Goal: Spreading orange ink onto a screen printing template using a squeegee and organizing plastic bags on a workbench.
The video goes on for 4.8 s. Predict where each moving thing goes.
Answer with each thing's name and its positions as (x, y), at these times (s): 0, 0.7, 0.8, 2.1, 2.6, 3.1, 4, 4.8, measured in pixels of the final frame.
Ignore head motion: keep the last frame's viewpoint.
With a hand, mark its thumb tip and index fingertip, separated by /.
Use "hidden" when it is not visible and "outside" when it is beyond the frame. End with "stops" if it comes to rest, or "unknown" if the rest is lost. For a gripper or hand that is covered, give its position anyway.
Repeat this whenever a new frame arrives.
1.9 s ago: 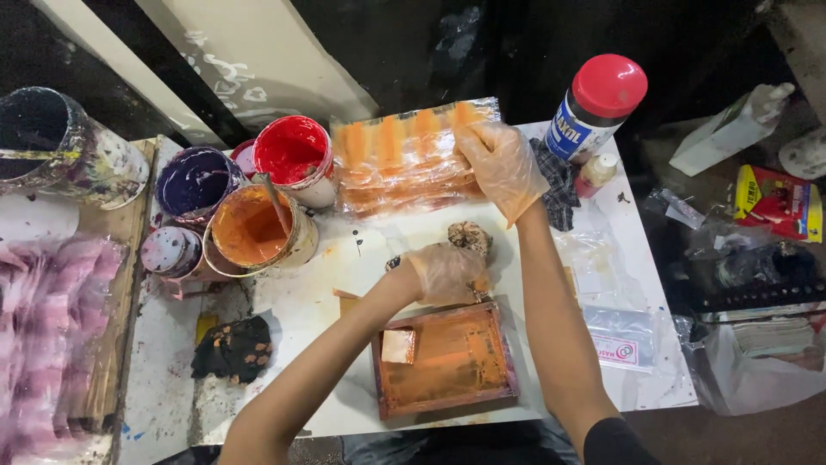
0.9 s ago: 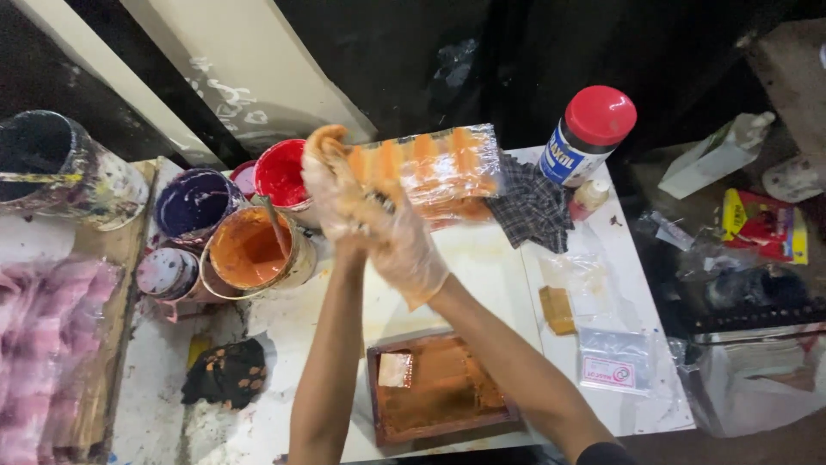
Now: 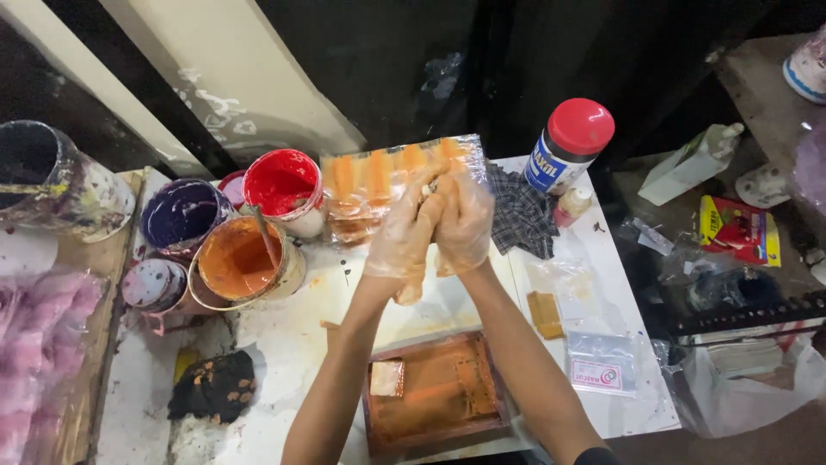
black and tan patterned rag: (430, 194) (500, 176) (502, 172) (523, 180) stops
clear wrapper with pink logo: (600, 367) (600, 367) (600, 367) (600, 367) (600, 367) (618, 368) (465, 238) (402, 222)
stack of folded clear plastic bags: (600, 360) (600, 360) (600, 360) (600, 360) (600, 360) (619, 364) (466, 234) (407, 217)
left hand: (442, 195)/(442, 161) (503, 182)/(493, 165) (502, 184)/(493, 167) (576, 317)/(584, 314) (600, 337)/(597, 331) (629, 361)/(616, 354) (446, 227)/(447, 210) (366, 197)/(370, 186)
right hand: (444, 181)/(437, 186) (528, 138)/(527, 133) (523, 139)/(524, 131) (629, 216)/(626, 253) (660, 267)/(671, 295) (648, 296)/(643, 316) (506, 229)/(505, 223) (453, 222)/(445, 207)

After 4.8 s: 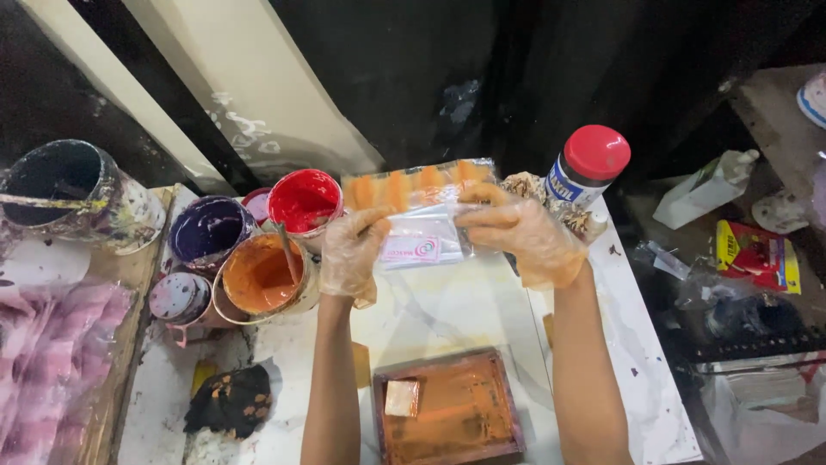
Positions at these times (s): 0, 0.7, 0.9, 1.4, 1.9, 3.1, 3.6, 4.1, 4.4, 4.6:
clear wrapper with pink logo: (419, 242) (423, 232) (429, 232) (429, 226) (409, 209) (415, 181) hidden hidden hidden hidden
stack of folded clear plastic bags: (423, 236) (427, 228) (431, 225) (451, 210) (527, 181) (416, 208) (475, 246) (595, 276) (606, 290) (598, 290)
left hand: (385, 219)/(388, 208) (394, 221)/(391, 194) (397, 221)/(398, 204) (424, 237)/(411, 208) (390, 224)/(373, 193) (406, 219)/(403, 222) (467, 258)/(454, 253) (589, 294)/(565, 278) (608, 314)/(583, 308) (588, 318)/(568, 311)
right hand: (470, 242)/(462, 228) (441, 239)/(439, 219) (446, 239)/(446, 218) (449, 212)/(460, 200) (528, 198)/(541, 196) (434, 215)/(408, 218) (461, 231)/(469, 242) (596, 264)/(599, 258) (606, 275)/(613, 284) (612, 274)/(625, 259)

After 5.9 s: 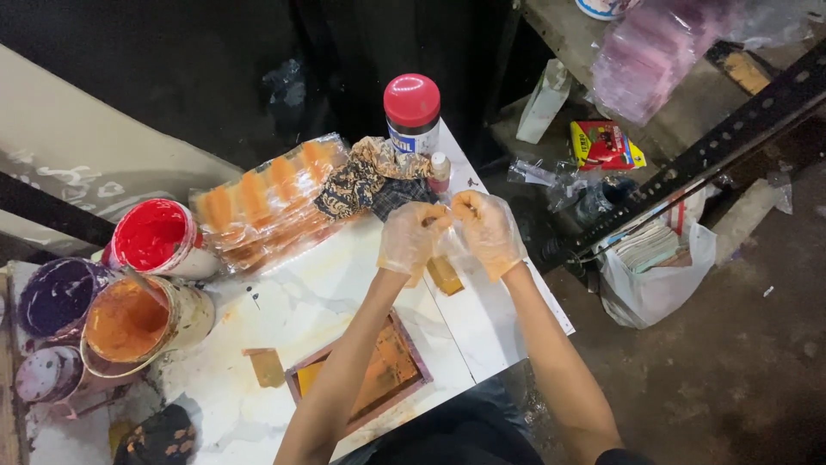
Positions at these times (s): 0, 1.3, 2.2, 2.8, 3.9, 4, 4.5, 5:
single clear plastic bag: (447, 216) (337, 165) (227, 226) (247, 256) (310, 279) (311, 281) (318, 285) (319, 291)
left hand: (454, 216)/(445, 207) (333, 153)/(298, 137) (207, 225)/(168, 233) (196, 260)/(112, 253) (247, 300)/(237, 282) (250, 303)/(235, 283) (251, 302)/(233, 287) (254, 311)/(234, 290)
right hand: (454, 207)/(452, 211) (414, 255)/(412, 181) (296, 285)/(310, 187) (320, 239)/(321, 246) (359, 243)/(364, 239) (361, 244)/(364, 241) (369, 245)/(372, 244) (367, 246)/(370, 241)

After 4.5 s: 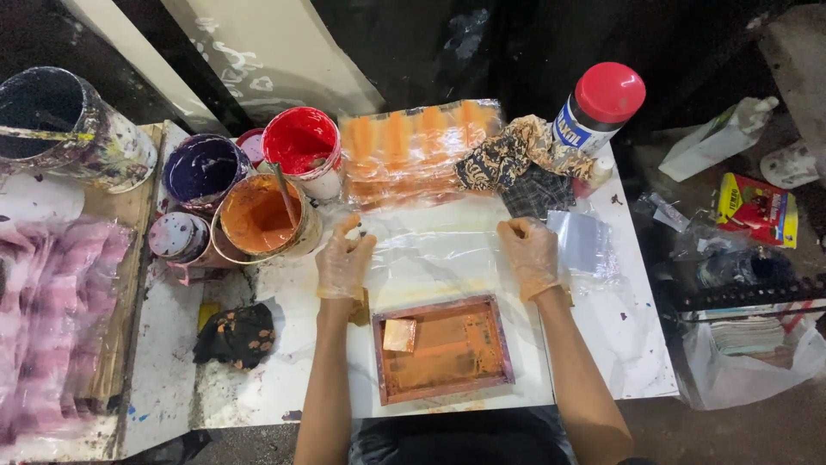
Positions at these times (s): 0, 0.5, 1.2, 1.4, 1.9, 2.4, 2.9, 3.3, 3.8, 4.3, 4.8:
left hand: (371, 240)/(357, 219) (368, 249)/(356, 223) (359, 248)/(350, 228) (360, 248)/(354, 229) (362, 251)/(356, 233) (360, 251)/(350, 230) (360, 252)/(349, 230) (357, 252)/(349, 231) (368, 255)/(356, 237) (363, 257)/(353, 237) (355, 245)/(345, 225)
right hand: (498, 228)/(499, 227) (496, 228)/(498, 223) (493, 228)/(497, 221) (492, 232)/(499, 219) (497, 239)/(502, 219) (501, 235)/(509, 215) (507, 235)/(510, 215) (515, 237)/(513, 216) (485, 243)/(496, 213) stops

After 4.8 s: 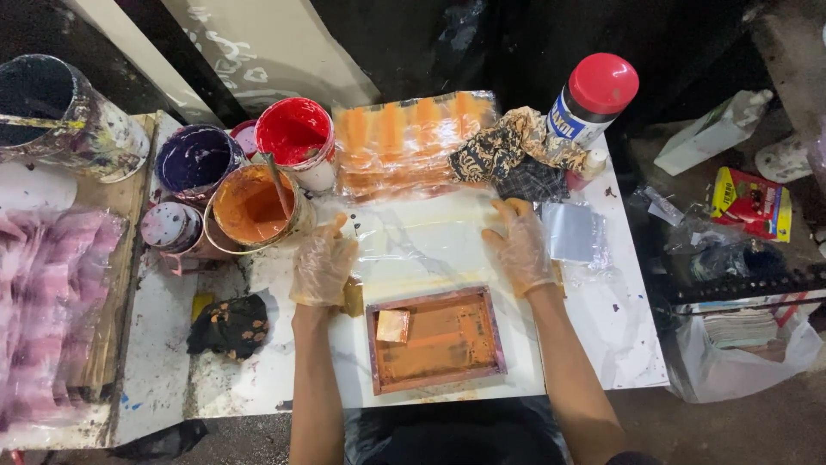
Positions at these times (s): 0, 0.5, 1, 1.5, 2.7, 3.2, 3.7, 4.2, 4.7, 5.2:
wooden screen printing frame: (435, 338) (435, 338) (435, 338) (435, 338) (435, 338) (436, 341) (437, 318) (420, 198) (409, 169) (417, 189)
small yellow squeegee: (392, 325) (392, 325) (392, 325) (392, 325) (392, 325) (392, 325) (397, 295) (416, 147) (410, 120) (431, 138)
left hand: (349, 233)/(338, 213) (404, 221)/(398, 225) (451, 234)/(447, 245) (425, 227)/(427, 229) (337, 163)/(357, 204) (279, 161)/(319, 171) (294, 175)/(312, 177) (330, 158)/(330, 141) (373, 147)/(342, 118) (393, 153)/(377, 140)
right hand: (483, 231)/(490, 205) (497, 162)/(492, 167) (538, 131)/(497, 113) (518, 125)/(487, 119) (414, 196)/(411, 196) (424, 262)/(414, 250) (437, 273)/(408, 275) (449, 164)/(469, 181) (439, 145)/(449, 159) (441, 137)/(444, 120)

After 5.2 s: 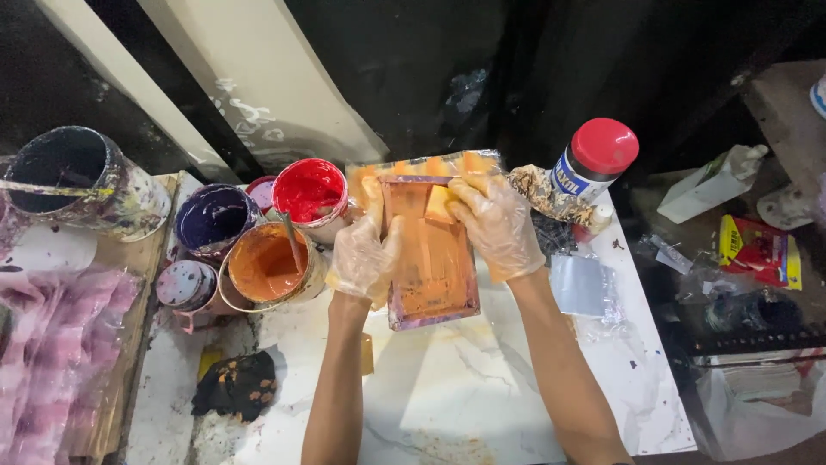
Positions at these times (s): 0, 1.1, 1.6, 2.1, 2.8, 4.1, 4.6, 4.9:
wooden screen printing frame: (430, 252) (438, 256) (427, 273) (379, 314) (367, 312) stops
small yellow squeegee: (443, 204) (447, 213) (441, 213) (383, 268) (376, 271) (372, 273) (372, 268) (359, 264)
left hand: (405, 215)/(390, 203) (409, 220)/(396, 226) (395, 239)/(378, 241) (353, 285)/(337, 260) (341, 281)/(333, 256) (340, 276)/(328, 284) (341, 289)/(331, 293) (337, 289)/(328, 294)
right hand: (453, 202)/(456, 186) (449, 222)/(456, 214) (448, 220)/(456, 215) (388, 271)/(393, 263) (380, 273)/(384, 265) (378, 275)/(381, 267) (377, 271)/(380, 263) (365, 267)/(367, 264)

